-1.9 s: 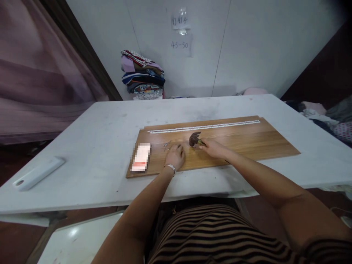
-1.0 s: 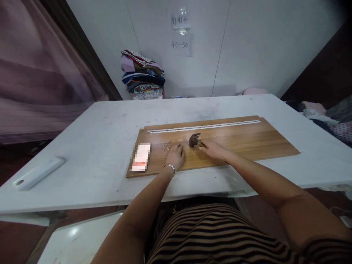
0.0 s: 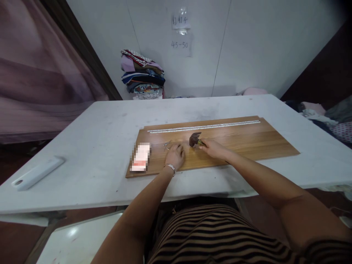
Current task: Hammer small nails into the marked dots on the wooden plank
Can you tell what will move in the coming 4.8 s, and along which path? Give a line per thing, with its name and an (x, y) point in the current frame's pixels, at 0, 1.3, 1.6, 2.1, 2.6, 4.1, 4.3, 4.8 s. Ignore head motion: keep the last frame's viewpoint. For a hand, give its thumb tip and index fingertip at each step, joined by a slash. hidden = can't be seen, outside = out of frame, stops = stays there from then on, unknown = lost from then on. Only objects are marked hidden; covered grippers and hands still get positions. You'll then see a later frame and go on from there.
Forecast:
claw hammer with yellow and black handle: (196, 139) (182, 128) (180, 131) (185, 138) hidden (186, 139) stops
left hand: (182, 151)/(185, 149) (187, 129)/(187, 134) (181, 136)/(180, 139) (185, 142)/(182, 145) unknown
right hand: (199, 147)/(197, 148) (189, 145)/(181, 137) (224, 133)/(220, 129) (238, 136)/(238, 137) stops

